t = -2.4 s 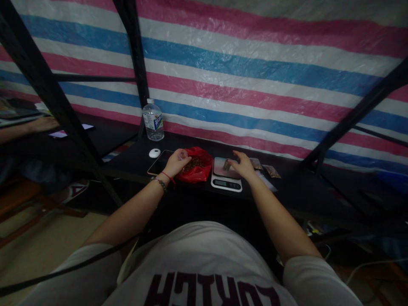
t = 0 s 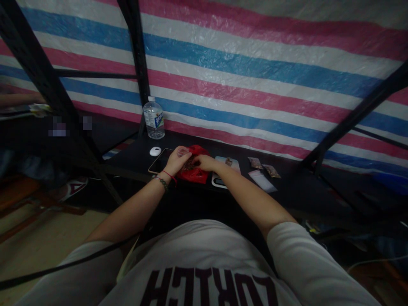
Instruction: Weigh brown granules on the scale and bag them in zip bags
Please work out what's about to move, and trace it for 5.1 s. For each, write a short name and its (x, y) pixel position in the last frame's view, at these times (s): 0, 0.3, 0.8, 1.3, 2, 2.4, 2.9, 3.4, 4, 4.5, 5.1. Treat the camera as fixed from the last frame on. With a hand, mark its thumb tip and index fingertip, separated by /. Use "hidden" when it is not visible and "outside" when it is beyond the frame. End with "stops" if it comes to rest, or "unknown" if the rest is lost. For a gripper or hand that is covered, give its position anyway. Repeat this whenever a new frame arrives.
right hand: (196, 168)/(190, 168) (196, 166)/(192, 167) (197, 163)/(193, 163) (200, 160)/(196, 159) (230, 159)/(227, 158) (232, 158)/(228, 158) (230, 156)/(225, 156) (200, 169)/(193, 170) (198, 164)/(194, 165) (198, 165)/(194, 165) (231, 153)/(228, 152)

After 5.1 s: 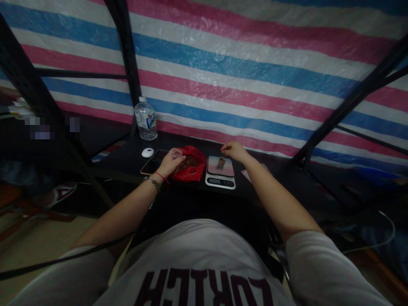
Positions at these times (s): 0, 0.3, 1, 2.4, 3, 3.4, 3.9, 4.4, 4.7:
small clear zip bag: (177, 154) (177, 154) (177, 154) (212, 173) (227, 169) (236, 166) (245, 163) (212, 180) (202, 181)
left hand: (185, 157)/(182, 154) (185, 157)/(181, 155) (186, 157)/(182, 155) (209, 183)/(210, 166) (156, 223)/(154, 221) (281, 165)/(259, 182) (206, 216)/(209, 222) (209, 191)/(213, 166) (210, 188)/(209, 175)
right hand: (224, 153)/(220, 151) (226, 159)/(223, 158) (226, 157)/(220, 155) (217, 178)/(214, 180) (235, 170)/(228, 168) unknown

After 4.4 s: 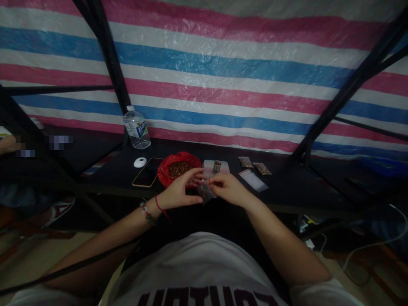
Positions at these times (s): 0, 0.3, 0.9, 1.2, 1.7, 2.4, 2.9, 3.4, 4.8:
small clear cup of brown granules: (217, 167) (217, 167) (205, 161) (191, 164) (187, 166) (187, 165) (211, 158) (221, 169) (222, 167)
small clear zip bag: (205, 189) (195, 190) (175, 158) (174, 162) (175, 164) (174, 162) (173, 160) (186, 168) (211, 177)
left hand: (202, 201)/(205, 172) (205, 196)/(203, 182) (184, 161)/(181, 159) (181, 164)/(181, 164) (182, 166)/(181, 168) (180, 165)/(179, 165) (181, 164)/(178, 163) (197, 174)/(192, 167) (202, 181)/(198, 173)
right hand: (212, 187)/(207, 190) (201, 185)/(196, 190) (202, 166)/(201, 154) (189, 171)/(187, 161) (186, 172)/(182, 161) (185, 171)/(183, 160) (206, 163)/(207, 155) (222, 165)/(224, 155) (217, 184)/(210, 174)

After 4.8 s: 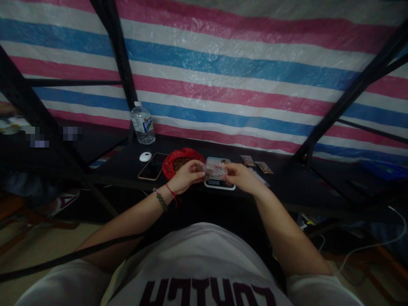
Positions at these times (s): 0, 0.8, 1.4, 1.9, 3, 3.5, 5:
small clear zip bag: (215, 172) (206, 180) (168, 154) hidden (171, 157) stops
left hand: (207, 175)/(203, 167) (214, 188)/(212, 178) (174, 153)/(170, 152) unknown
right hand: (221, 178)/(214, 169) (211, 177)/(209, 179) (189, 171)/(183, 169) (187, 173)/(181, 171) (188, 167)/(184, 168) (185, 171)/(182, 171) (192, 164)/(186, 163)

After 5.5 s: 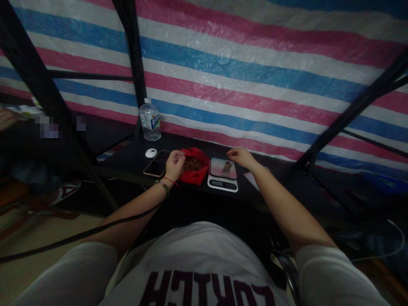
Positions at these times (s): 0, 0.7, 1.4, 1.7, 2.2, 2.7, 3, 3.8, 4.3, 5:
small clear zip bag: (179, 156) (179, 156) (179, 156) (179, 156) (178, 156) (179, 156) (179, 156) (185, 160) (192, 160) (189, 158)
right hand: (230, 157)/(225, 155) (232, 160)/(228, 158) (229, 164)/(230, 158) (227, 164)/(228, 156) (224, 164)/(224, 158) (222, 166)/(224, 155) (235, 160)/(237, 153) (248, 166)/(245, 165) (223, 164)/(225, 155) (222, 161)/(223, 162)

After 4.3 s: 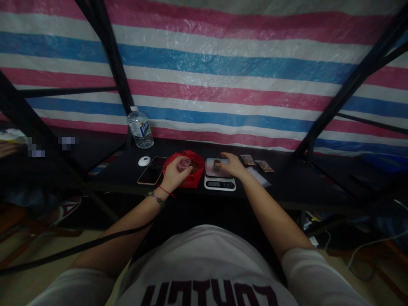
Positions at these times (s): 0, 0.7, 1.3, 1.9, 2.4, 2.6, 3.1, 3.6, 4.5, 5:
small clear cup of brown granules: (217, 165) (217, 165) (217, 165) (217, 165) (217, 164) (220, 158) (219, 166) (219, 166) (218, 166) (207, 178)
small clear zip bag: (184, 164) (181, 162) (183, 165) (181, 164) (180, 161) (179, 160) (179, 160) (180, 161) (200, 178) (202, 181)
left hand: (191, 167)/(189, 161) (188, 165)/(187, 161) (188, 168)/(187, 166) (186, 168)/(184, 166) (187, 165)/(185, 161) (186, 164)/(185, 161) (186, 164)/(185, 161) (189, 166)/(186, 162) (210, 185)/(206, 176) (214, 188)/(211, 177)
right hand: (218, 164)/(220, 154) (217, 161)/(219, 161) (196, 155)/(194, 157) (222, 156)/(220, 154) (215, 163)/(215, 156) (216, 162)/(215, 157) (223, 159)/(224, 154) (228, 159)/(226, 158) (213, 173)/(214, 159) (209, 182)/(206, 173)

